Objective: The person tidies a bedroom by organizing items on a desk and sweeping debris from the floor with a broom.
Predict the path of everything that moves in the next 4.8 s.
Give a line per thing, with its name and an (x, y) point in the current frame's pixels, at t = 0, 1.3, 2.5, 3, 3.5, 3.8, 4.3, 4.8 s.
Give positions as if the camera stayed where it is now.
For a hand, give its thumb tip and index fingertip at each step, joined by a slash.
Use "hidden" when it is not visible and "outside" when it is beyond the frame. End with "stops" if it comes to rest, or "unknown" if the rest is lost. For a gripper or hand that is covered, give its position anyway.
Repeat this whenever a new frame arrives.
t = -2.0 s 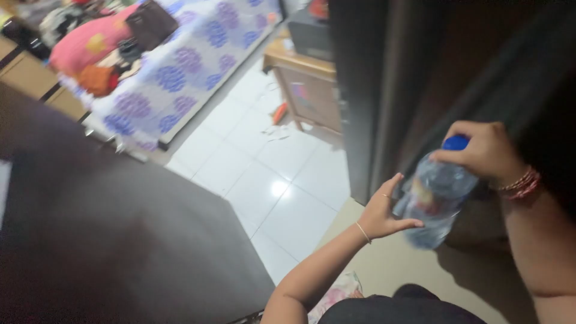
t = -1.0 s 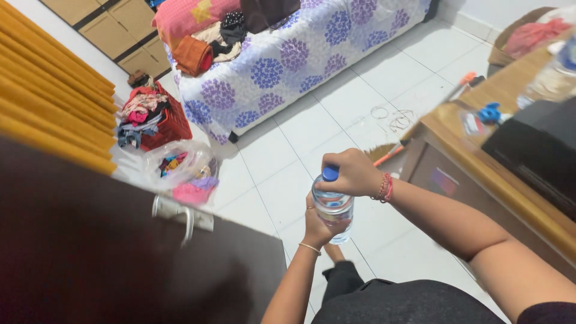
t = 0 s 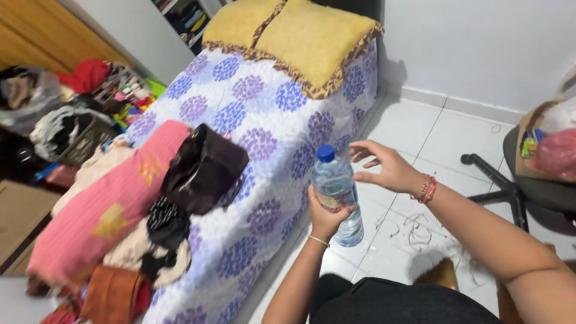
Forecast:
clear water bottle with blue cap: (337, 193) outside outside outside outside outside outside outside
left hand: (356, 210)/(323, 181) (531, 20)/outside outside outside outside outside outside outside
right hand: (352, 177)/(351, 146) outside outside outside outside outside outside outside

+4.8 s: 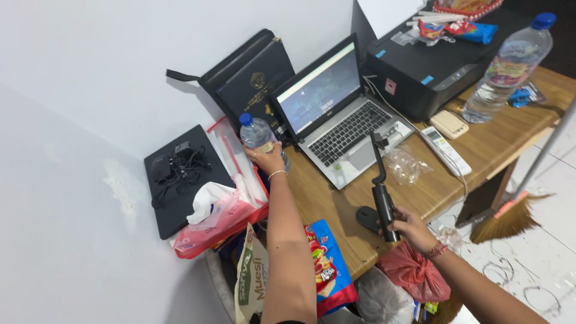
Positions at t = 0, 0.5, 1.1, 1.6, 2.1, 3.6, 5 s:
clear water bottle with blue cap: (506, 72) (506, 72) (506, 72) (519, 97) (361, 158) (283, 169) (283, 169)
black folding selfie stick: (383, 193) (387, 186) (424, 160) (410, 155) (317, 203) (272, 313) (272, 319)
cream muesli pouch: (252, 277) (252, 277) (252, 277) (252, 277) (252, 277) (251, 279) (246, 260)
red and blue snack packets: (327, 265) (327, 265) (327, 265) (327, 265) (327, 265) (327, 265) (311, 283)
left hand: (281, 144)/(244, 145) (407, 189)/(388, 174) (431, 164)/(421, 154) (422, 158)/(407, 149) (330, 198)/(309, 191) (286, 305)/(276, 310) (285, 304)/(277, 304)
right hand: (387, 231)/(382, 210) (382, 228)/(381, 206) (508, 55)/(526, 20) (520, 60)/(541, 58) (354, 120)/(365, 111) (243, 254)/(245, 249) (308, 279)/(326, 267)

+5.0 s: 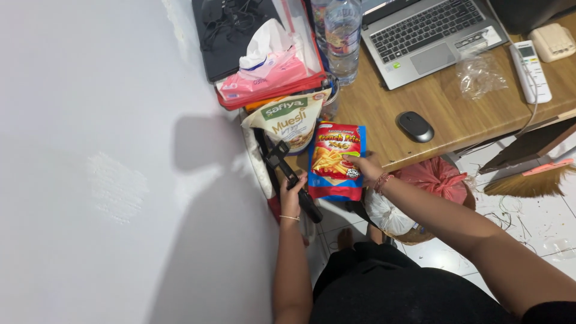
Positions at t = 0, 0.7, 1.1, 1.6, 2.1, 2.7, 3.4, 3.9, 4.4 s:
crumpled clear plastic wrapper: (480, 76) (480, 76) (480, 76) (480, 76) (480, 76) (480, 76) (480, 76) (463, 72) hidden
black folding selfie stick: (292, 180) (291, 179) (293, 162) (314, 158) (357, 160) (350, 157) (353, 139) (395, 115) (448, 112)
red and blue snack packets: (337, 160) (328, 161) (334, 155) (336, 151) (326, 149) stops
black computer mouse: (415, 126) (415, 126) (415, 126) (415, 126) (415, 126) (414, 105) (458, 23) (472, 38) (472, 38)
left hand: (305, 175)/(297, 174) (304, 182)/(295, 177) (302, 169)/(296, 162) (327, 168)/(317, 160) (362, 167)/(363, 163) (362, 166)/(363, 155) (367, 142)/(361, 134) (409, 121)/(403, 113) (462, 116)/(456, 109)
right hand: (335, 156)/(351, 155) (329, 172)/(339, 181) (323, 161)/(323, 172) (360, 183)/(361, 166) (475, 163)/(494, 159) (404, 114)/(426, 104) (455, 40)/(470, 21) (450, 81)/(478, 53) outside

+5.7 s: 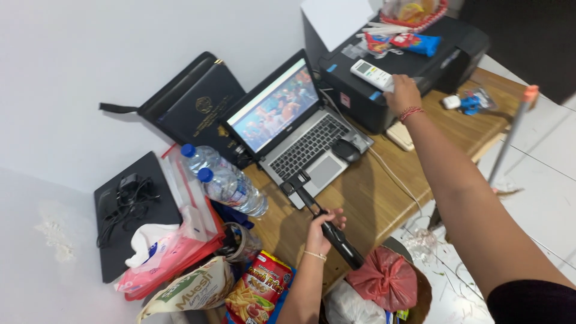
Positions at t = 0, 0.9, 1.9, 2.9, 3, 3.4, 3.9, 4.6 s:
black folding selfie stick: (326, 223) (337, 244) (384, 323) outside outside (380, 323) (377, 321) (336, 315)
white remote control: (373, 76) (385, 75) stops
left hand: (334, 216)/(328, 213) (318, 217)/(293, 200) (372, 319)/(376, 323) outside outside outside outside (337, 315)/(339, 303)
right hand: (385, 92)/(393, 75) (363, 271)/(357, 243) outside/(391, 310) outside/(381, 323) outside/(384, 319) (357, 320)/(367, 314) (347, 322)/(361, 314) outside/(348, 304)

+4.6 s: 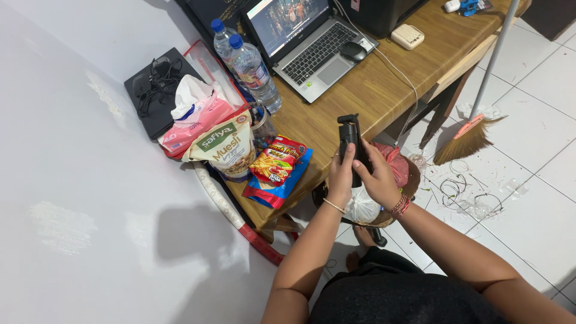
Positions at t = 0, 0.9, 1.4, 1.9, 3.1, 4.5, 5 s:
black folding selfie stick: (351, 148) (353, 157) (358, 159) (388, 146) (347, 139) outside outside
left hand: (352, 144)/(353, 145) (345, 148)/(357, 157) (342, 123)/(343, 118) (355, 123)/(359, 125) (311, 137)/(303, 137) (336, 130)/(330, 133) (335, 152)/(321, 156)
right hand: (354, 162)/(361, 138) (371, 161)/(368, 148) (365, 167)/(370, 147) (403, 150)/(417, 138) (361, 136)/(354, 134) outside (404, 91)/(407, 75)

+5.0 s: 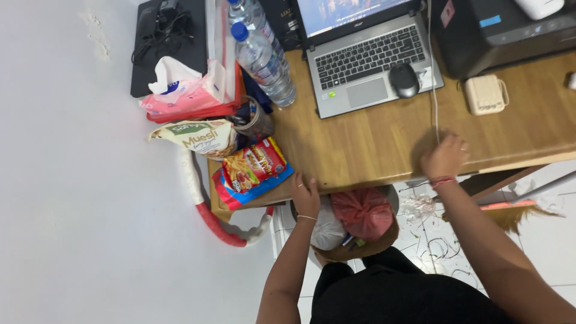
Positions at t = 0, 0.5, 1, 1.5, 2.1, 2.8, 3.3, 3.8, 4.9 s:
white charging cable: (436, 112) (460, 122) (492, 113) (499, 102) (450, 119) (414, 131) stops
cream power bank with strap: (485, 95) (485, 95) (485, 95) (485, 95) (485, 95) (485, 95) (485, 95) (485, 95) (428, 126)
left hand: (312, 177)/(300, 172) (335, 156)/(312, 144) (384, 137)/(369, 126) (466, 166)/(462, 167) (452, 140)/(458, 152) (461, 153)/(524, 171) (514, 212)/(534, 234) (460, 167)/(466, 181) (446, 145)/(442, 129)
right hand: (432, 148)/(445, 134) (461, 156)/(461, 156) (494, 137)/(495, 134) (505, 124)/(506, 122) (460, 145)/(453, 139) (432, 220)/(445, 190) (565, 262)/(566, 249) (489, 134)/(519, 121) (440, 104)/(447, 106)

